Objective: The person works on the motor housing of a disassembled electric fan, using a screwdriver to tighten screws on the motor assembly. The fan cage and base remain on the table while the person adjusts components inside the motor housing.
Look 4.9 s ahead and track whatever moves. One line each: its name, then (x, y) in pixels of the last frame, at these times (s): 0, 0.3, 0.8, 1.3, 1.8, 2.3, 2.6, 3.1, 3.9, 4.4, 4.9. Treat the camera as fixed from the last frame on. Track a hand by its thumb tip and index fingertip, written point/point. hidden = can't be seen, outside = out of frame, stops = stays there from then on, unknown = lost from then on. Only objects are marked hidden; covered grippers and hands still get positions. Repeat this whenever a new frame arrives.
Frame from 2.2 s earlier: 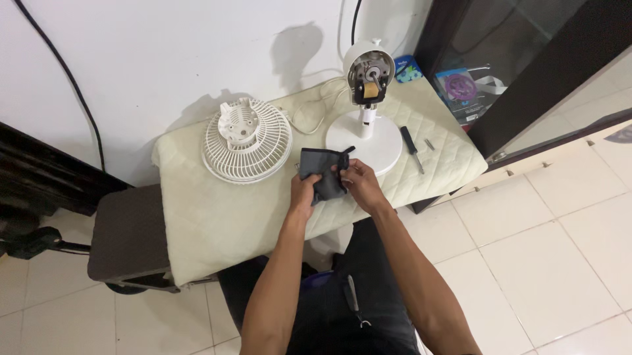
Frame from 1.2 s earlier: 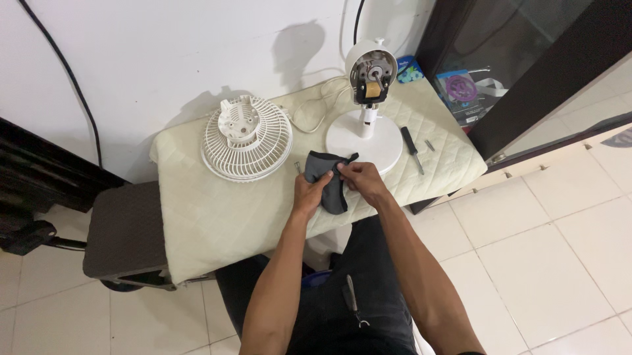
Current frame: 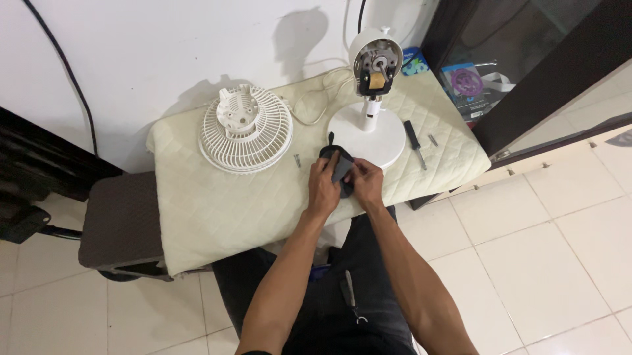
dark gray cloth: (339, 167) (339, 167) (329, 170) (326, 171) (340, 170) (337, 171) (338, 178) (331, 167) (336, 195) (342, 195) (342, 195)
small black motor bracket: (349, 173) (345, 171) (338, 169) (335, 170) (339, 167) (342, 164) (344, 163) (369, 146) (365, 148) (377, 130) (386, 92)
left hand: (334, 177)/(336, 150) (333, 173)/(334, 151) (328, 169)/(331, 164) (327, 169)/(329, 163) (329, 182)/(335, 157) (325, 186)/(333, 159) (325, 192)/(336, 175) (322, 167)/(313, 159) (328, 196)/(308, 170) (365, 125)/(368, 116) (373, 92)/(373, 83)
right hand: (351, 163)/(347, 160) (351, 164)/(348, 162) (346, 167)/(344, 169) (343, 168)/(342, 169) (347, 167)/(342, 167) (347, 168)/(342, 168) (351, 157)/(347, 164) (377, 156)/(371, 149) (373, 154)/(372, 152) (387, 129)/(384, 121) (396, 96)/(398, 89)

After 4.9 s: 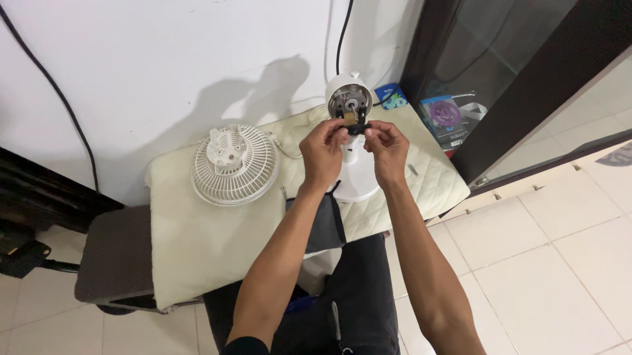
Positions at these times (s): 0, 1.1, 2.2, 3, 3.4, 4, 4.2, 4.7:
small black motor bracket: (357, 128) (357, 119) (352, 105) stops
left hand: (343, 129)/(343, 122) (346, 119)/(346, 111) (340, 109)/(335, 103) (337, 104)/(330, 88) (338, 104)/(332, 88) (338, 109)/(332, 89) stops
right hand: (368, 131)/(369, 125) (368, 120)/(368, 114) (364, 115)/(378, 97) (363, 111)/(374, 93) (367, 106)/(375, 91) stops

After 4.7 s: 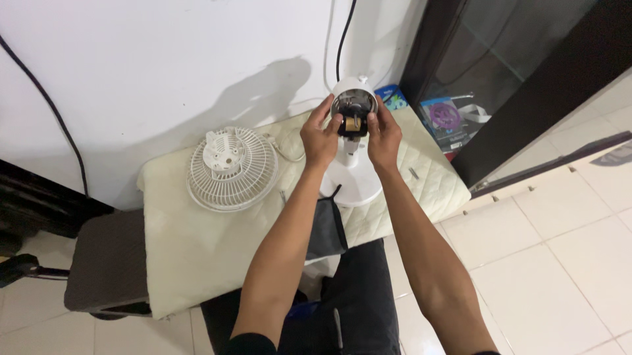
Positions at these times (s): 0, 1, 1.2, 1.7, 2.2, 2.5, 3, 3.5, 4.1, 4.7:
long silver screw: hidden hidden hidden hidden hidden (281, 197) (280, 197) (313, 191) (317, 199) (322, 207)
left hand: (340, 116)/(331, 95) (309, 212)/(312, 201) (307, 216)/(309, 203) (315, 219)/(320, 203) (270, 205)/(271, 197) (270, 204)/(274, 196) (271, 204)/(273, 197) (303, 207)/(289, 205) (311, 211)/(310, 195) (306, 199)/(299, 197)
right hand: (371, 113)/(376, 97) (322, 205)/(338, 198) (321, 211)/(332, 196) (332, 204)/(335, 191) (302, 203)/(303, 201) (287, 199)/(289, 195) (281, 197)/(281, 189) (319, 190)/(318, 187) (319, 204)/(321, 201) (329, 208)/(330, 205)

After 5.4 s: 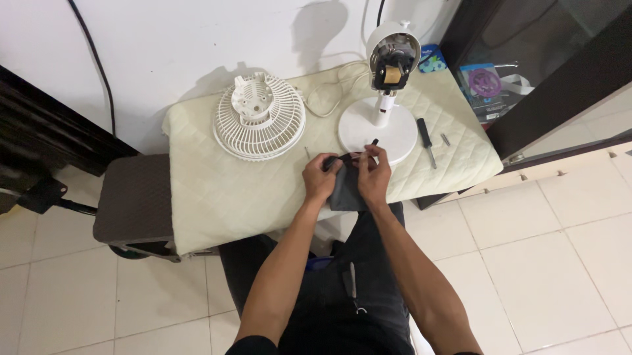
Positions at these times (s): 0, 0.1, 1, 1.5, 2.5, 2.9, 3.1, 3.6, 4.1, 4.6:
long silver screw: (349, 160) (347, 159) (327, 158) (332, 158) (340, 159) (354, 152) (360, 147) (367, 131) (376, 101) (388, 66)
left hand: (341, 162)/(336, 157) (338, 161)/(332, 154) (338, 164)/(330, 155) (339, 169)/(335, 158) (329, 165)/(321, 153) (348, 153)/(348, 146) (357, 146)/(360, 143) (365, 127)/(368, 127) (371, 101)/(371, 96) (385, 75)/(384, 69)
right hand: (362, 154)/(366, 147) (364, 154)/(369, 147) (348, 170)/(349, 156) (342, 167)/(356, 161) (352, 158)/(349, 154) (361, 152)/(362, 151) (364, 146)/(363, 146) (370, 131)/(372, 128) (409, 83)/(419, 75) (415, 54)/(420, 19)

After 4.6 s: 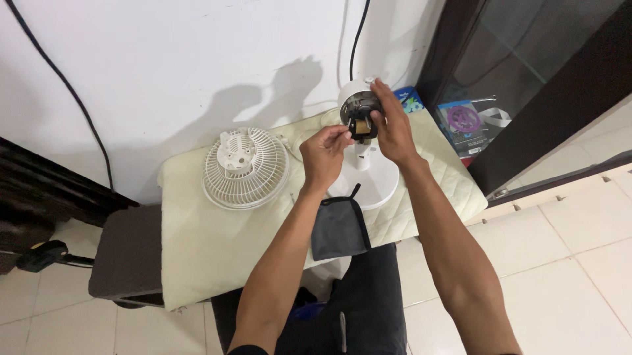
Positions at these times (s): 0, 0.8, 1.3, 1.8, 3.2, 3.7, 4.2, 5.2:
left hand: (347, 133)/(347, 128) (350, 128)/(350, 124) (350, 126)/(350, 121) (350, 123)/(350, 116) (350, 122)/(349, 117) (350, 121)/(350, 115) (348, 121)/(351, 114) (378, 193)/(382, 187)
right hand: (374, 113)/(373, 85) (372, 113)/(371, 88) (371, 113)/(371, 89) (371, 114)/(372, 89) (372, 115)/(373, 92) (373, 114)/(374, 90) (374, 114)/(375, 87) (413, 191)/(417, 190)

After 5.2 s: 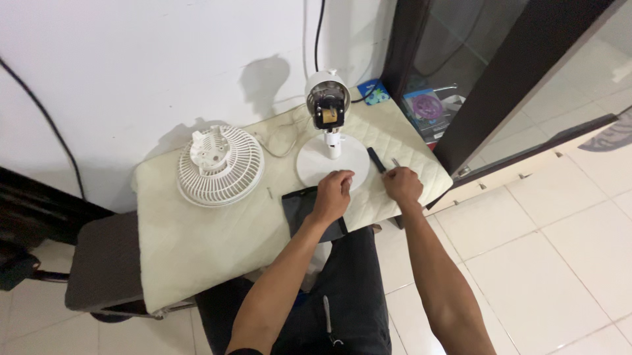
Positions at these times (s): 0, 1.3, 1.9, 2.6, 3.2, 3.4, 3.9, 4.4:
black-handled screwdriver: (379, 165) (308, 152) (288, 143) (287, 133) (292, 133) (297, 133) (303, 132) (302, 132)
left hand: (349, 179)/(352, 173) (308, 166)/(305, 155) (292, 160)/(297, 150) (287, 148)/(284, 132) (286, 148)/(284, 133) (289, 149)/(287, 133) (295, 147)/(293, 131) (295, 147)/(292, 132)
right hand: (385, 175)/(389, 175) (337, 130)/(340, 115) (323, 148)/(328, 126) (326, 143)/(339, 124) (314, 136)/(312, 130) (310, 126)/(308, 112) (313, 125)/(311, 112) (314, 125)/(308, 117)

